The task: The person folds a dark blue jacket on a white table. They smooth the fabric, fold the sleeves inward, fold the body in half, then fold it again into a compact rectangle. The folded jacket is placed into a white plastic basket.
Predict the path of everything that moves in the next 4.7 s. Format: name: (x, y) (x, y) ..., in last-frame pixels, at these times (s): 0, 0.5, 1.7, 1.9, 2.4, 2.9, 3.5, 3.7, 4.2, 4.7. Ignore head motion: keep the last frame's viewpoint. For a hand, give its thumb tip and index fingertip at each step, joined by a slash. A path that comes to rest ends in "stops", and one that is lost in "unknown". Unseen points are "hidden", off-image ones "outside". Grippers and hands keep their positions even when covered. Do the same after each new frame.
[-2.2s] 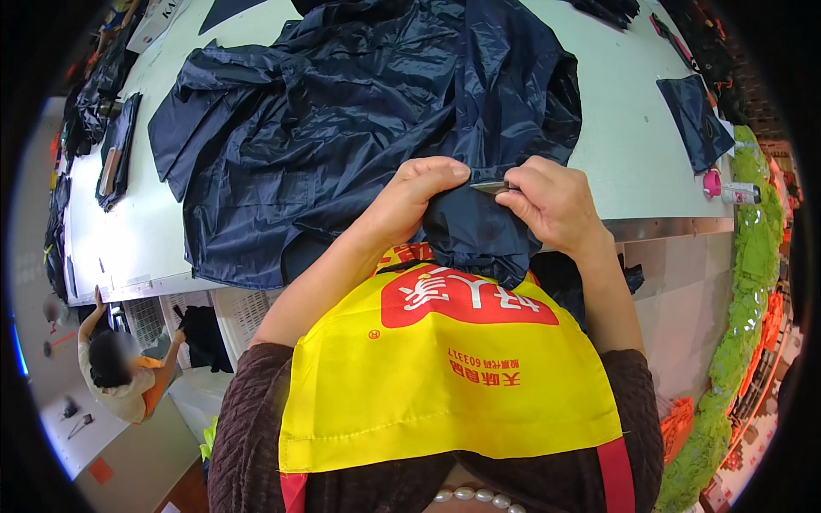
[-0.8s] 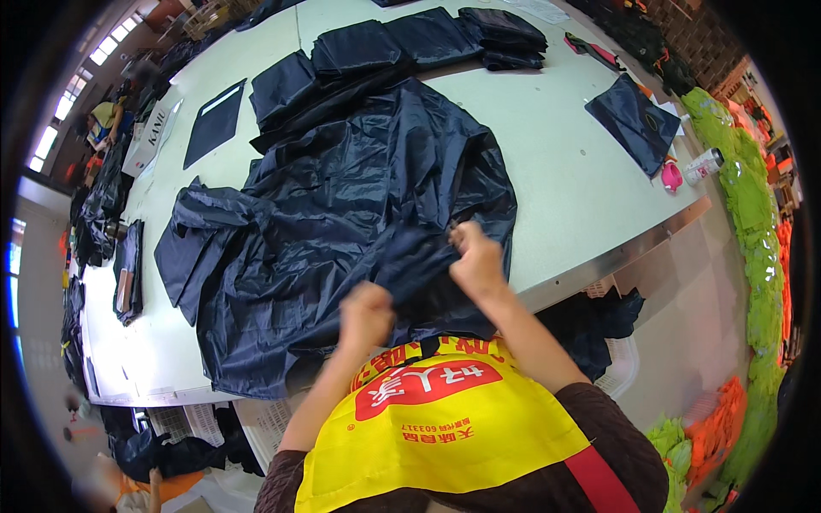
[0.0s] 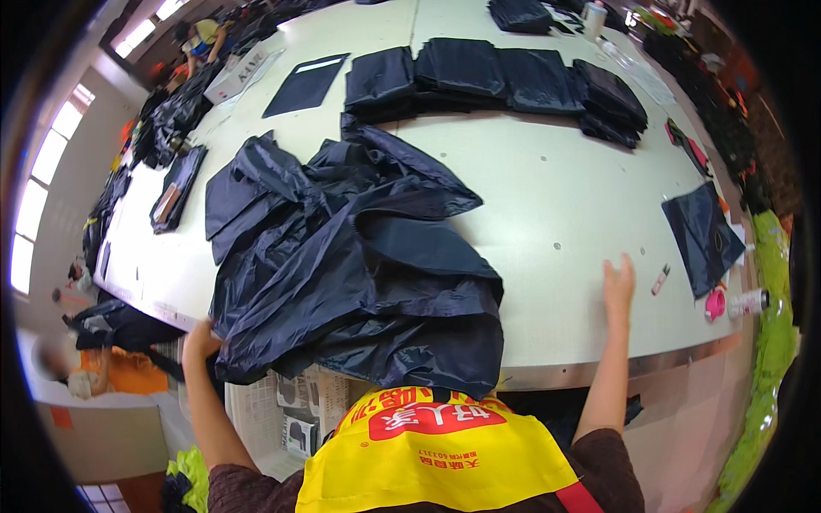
dark blue jacket: (359, 263) (319, 280) (222, 241) (306, 193) (409, 218) (386, 260) (328, 269) (381, 247) (392, 234) (410, 223)
left hand: (227, 346)/(216, 322) (388, 327)/(386, 302) (75, 243)/(78, 235) (126, 142)/(130, 140) (339, 311)/(313, 284) (284, 306)/(267, 300) (161, 257)/(159, 256) (308, 336)/(305, 329) (442, 184)/(441, 180) (462, 165)/(464, 175)
right hand: (606, 263)/(624, 254) (353, 435)/(344, 426) (498, 120)/(523, 134) outside/(558, 4) (537, 312)/(552, 302) (648, 277)/(646, 279) (644, 292)/(643, 298) (621, 297)/(631, 298) (478, 198)/(481, 172) (505, 159)/(509, 164)

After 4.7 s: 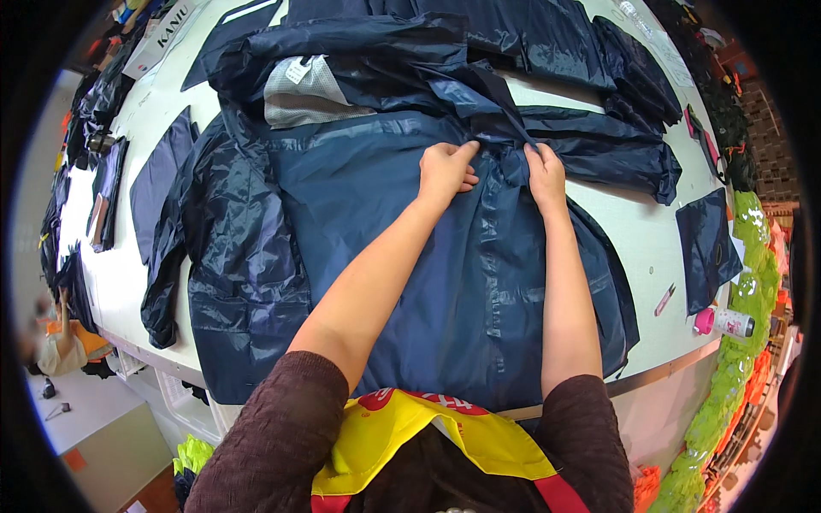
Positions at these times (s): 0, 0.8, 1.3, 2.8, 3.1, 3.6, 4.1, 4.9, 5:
dark blue jacket: (398, 224) (398, 222) (366, 216) (394, 254) (419, 270) (423, 254) (400, 258) (398, 265) (401, 265)
small pink thread snips: (665, 300) (665, 300) (665, 300) (665, 300) (665, 300) (671, 306) (526, 228) (422, 186) (423, 187)
left hand: (471, 149)/(470, 160) (352, 179)/(349, 179) (434, 300)/(426, 292) (407, 167)/(405, 180) (402, 176)/(402, 174) (398, 189)/(399, 184) (402, 196)/(402, 189) (397, 200)/(399, 196) (398, 200)/(399, 197)
right hand: (527, 146)/(528, 149) (538, 145)/(529, 147) (414, 175)/(422, 148) (406, 188)/(407, 186) (420, 215)/(424, 208) (666, 300)/(666, 310) (537, 221)/(523, 239) (440, 184)/(449, 209) (442, 185)/(451, 210)

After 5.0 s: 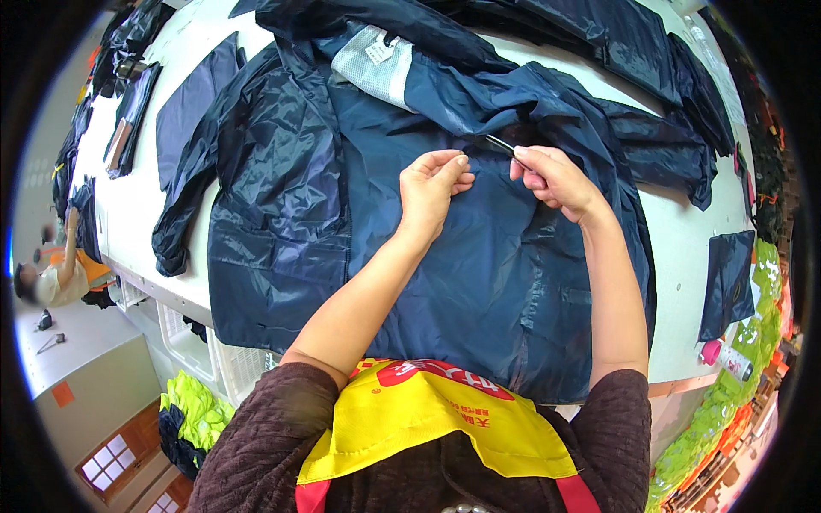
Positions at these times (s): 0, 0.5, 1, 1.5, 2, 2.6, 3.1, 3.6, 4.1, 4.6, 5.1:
dark blue jacket: (446, 224) (422, 234) (422, 234) (439, 237) (398, 239) (393, 233) (388, 230) (380, 237) (388, 227) (377, 239) (351, 257)
small pink thread snips: (507, 147) (494, 160) (688, 282) (683, 305) stops
left hand: (463, 157)/(463, 154) (458, 183)/(459, 187) (225, 387)/(218, 378) (332, 297)/(319, 283) (405, 292)/(403, 266) (447, 332)/(450, 330) (453, 338)/(454, 336) (454, 321)/(453, 319) (430, 292)/(437, 298) (424, 384)/(423, 382) (459, 410)/(458, 402)
right hand: (515, 151)/(517, 178) (510, 163)/(512, 183) (686, 280)/(692, 281) (637, 309)/(640, 313) (518, 382)/(512, 383) (481, 349)/(488, 342) (440, 375)/(442, 362) (440, 377)/(445, 373) (406, 402)/(411, 401) (412, 409)/(414, 407) (428, 415)/(425, 381)

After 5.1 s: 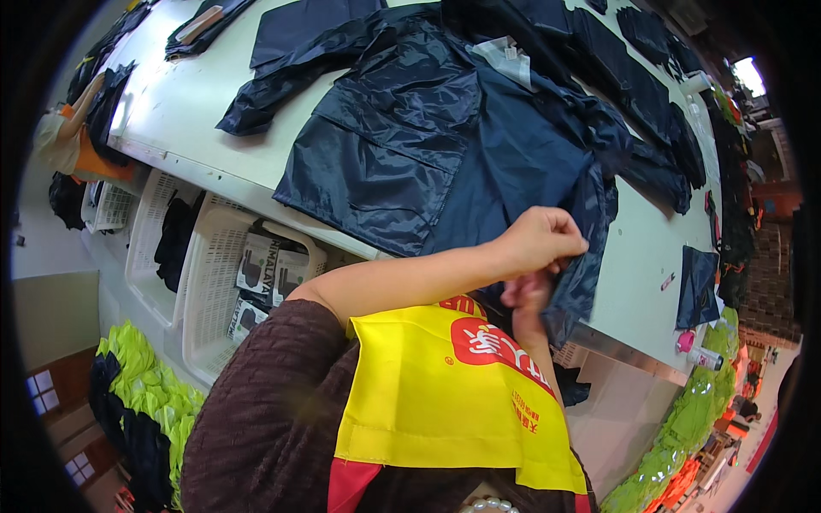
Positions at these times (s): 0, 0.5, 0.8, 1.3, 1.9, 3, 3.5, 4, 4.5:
dark blue jacket: (462, 160) (463, 175) (461, 179) (457, 163) (459, 162) (488, 169) (490, 168) (486, 172) (482, 174)
left hand: (580, 244)/(573, 247) (485, 239)/(481, 220) (423, 230)/(416, 211) (437, 229)/(439, 212) (431, 216)/(447, 228) (507, 215)/(509, 224) (508, 215)/(509, 223) (508, 230)/(506, 239) (498, 229)/(494, 240)
right hand: (527, 288)/(516, 265) (526, 256)/(519, 258) (510, 245)/(501, 246) (463, 200)/(463, 201) (488, 196)/(485, 198) (518, 231)/(516, 230) (520, 230)/(522, 230) (518, 229)/(524, 230) (499, 289)/(495, 292)

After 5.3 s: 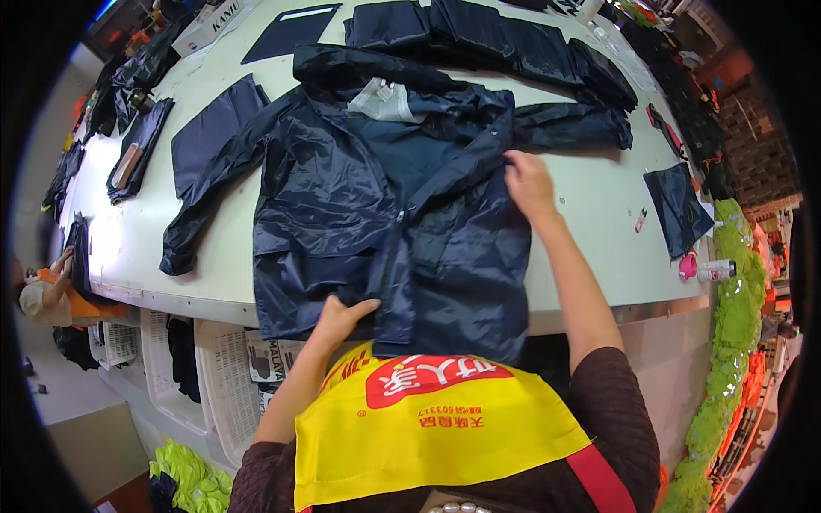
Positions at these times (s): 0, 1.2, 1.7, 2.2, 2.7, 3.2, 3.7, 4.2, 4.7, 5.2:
dark blue jacket: (391, 212) (379, 222) (388, 226) (378, 233) (354, 233) (373, 227) (404, 226) (408, 226) (414, 215) (413, 211)
left hand: (376, 302)/(369, 299) (261, 245)/(257, 242) (241, 245)/(239, 251) (255, 248)/(249, 245) (259, 242)/(257, 241) (251, 238)/(244, 242) (317, 206)/(293, 173) (461, 203)/(459, 202) (459, 210)/(454, 208) (457, 220)/(454, 216)
right hand: (512, 169)/(509, 156) (527, 177)/(540, 169) (602, 175)/(601, 164) (469, 193)/(465, 169) (350, 252)/(363, 250) (440, 207)/(451, 207) (525, 217)/(526, 189) (543, 204)/(543, 204) (540, 208)/(544, 208) (539, 211)/(539, 206)

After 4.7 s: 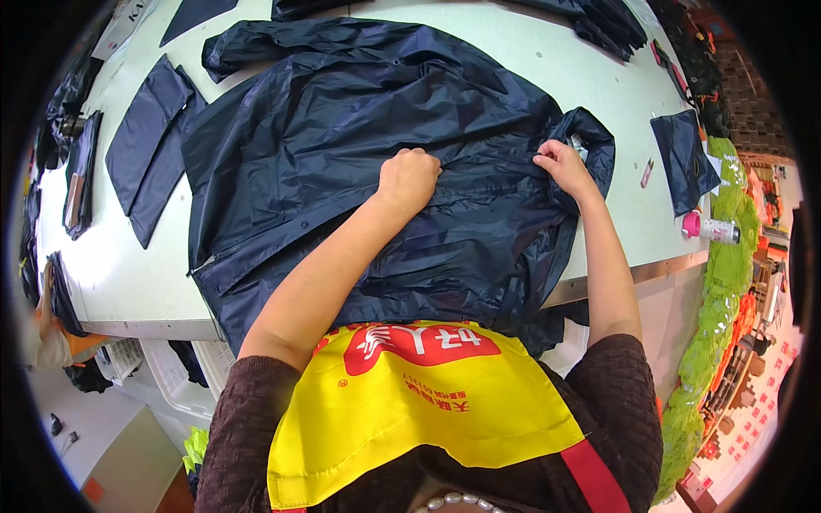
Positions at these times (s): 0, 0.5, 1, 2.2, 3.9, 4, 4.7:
dark blue jacket: (385, 180) (383, 177) (380, 182) (311, 205) (387, 180) (385, 181) (299, 274)
left hand: (439, 172)/(432, 168) (437, 185)/(433, 180) (438, 181)/(427, 177) (209, 244)/(209, 240) (409, 283)/(411, 259) (433, 293)/(428, 256) (280, 423)/(273, 406)
right hand: (536, 158)/(540, 158) (535, 164)/(535, 157) (533, 161)/(540, 162) (317, 201)/(317, 196) (591, 202)/(577, 197) (587, 199)/(571, 192) (442, 149)/(449, 97)

